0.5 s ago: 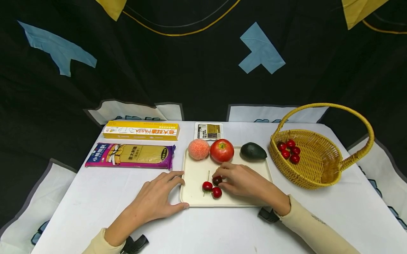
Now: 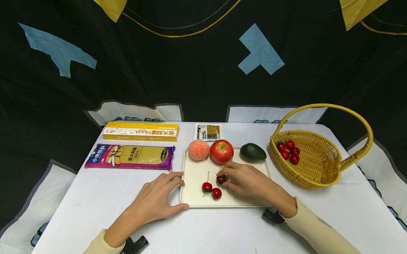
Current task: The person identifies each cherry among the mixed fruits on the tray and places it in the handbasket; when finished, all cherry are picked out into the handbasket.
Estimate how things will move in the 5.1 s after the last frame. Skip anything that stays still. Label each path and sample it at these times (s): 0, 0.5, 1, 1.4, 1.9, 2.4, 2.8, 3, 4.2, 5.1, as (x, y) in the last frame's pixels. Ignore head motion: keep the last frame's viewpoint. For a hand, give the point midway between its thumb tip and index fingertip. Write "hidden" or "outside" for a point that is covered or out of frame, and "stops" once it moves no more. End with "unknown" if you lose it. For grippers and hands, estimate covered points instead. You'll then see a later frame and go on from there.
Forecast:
dark red cherry: (221, 179) (234, 175) (254, 166) (270, 160) (290, 154) (299, 153) (302, 152) (303, 150) (301, 153) hidden
right hand: (216, 181) (229, 178) (249, 169) (264, 162) (283, 155) (292, 155) (294, 153) (295, 152) (294, 153) (277, 148)

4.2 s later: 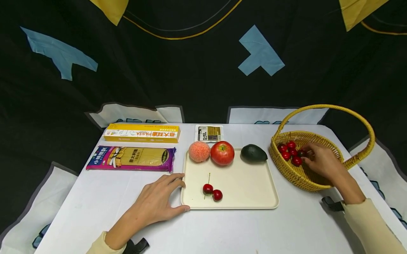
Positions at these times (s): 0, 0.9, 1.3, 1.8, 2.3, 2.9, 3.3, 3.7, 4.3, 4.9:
red cherry: (218, 195) (218, 195) (218, 195) (218, 195) (218, 195) (218, 195) (218, 196) (220, 193) (234, 184) (259, 172)
right hand: (296, 154) (277, 149) (262, 149) (240, 156) (225, 170) (212, 194) (212, 196) (214, 195) (228, 186) (252, 174)

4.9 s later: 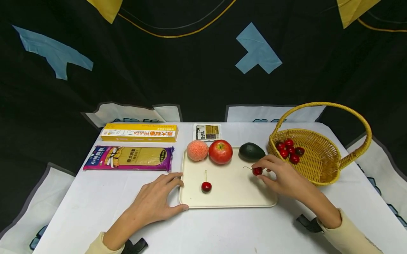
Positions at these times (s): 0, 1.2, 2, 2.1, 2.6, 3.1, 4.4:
red cherry: (257, 171) (301, 153) (301, 154) (300, 154) (300, 154) hidden (300, 154)
right hand: (251, 173) (294, 154) (293, 155) (293, 155) (293, 154) (287, 148) (228, 156)

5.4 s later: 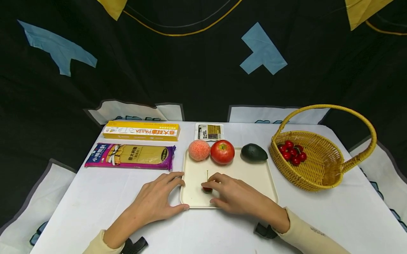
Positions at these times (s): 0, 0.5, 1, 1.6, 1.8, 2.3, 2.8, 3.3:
red cherry: (207, 188) (213, 192) (217, 188) (236, 173) (247, 167) (282, 153) (299, 154) (303, 156)
right hand: (203, 192) (206, 195) (210, 190) (230, 177) (240, 170) (274, 156) (292, 155) (295, 159)

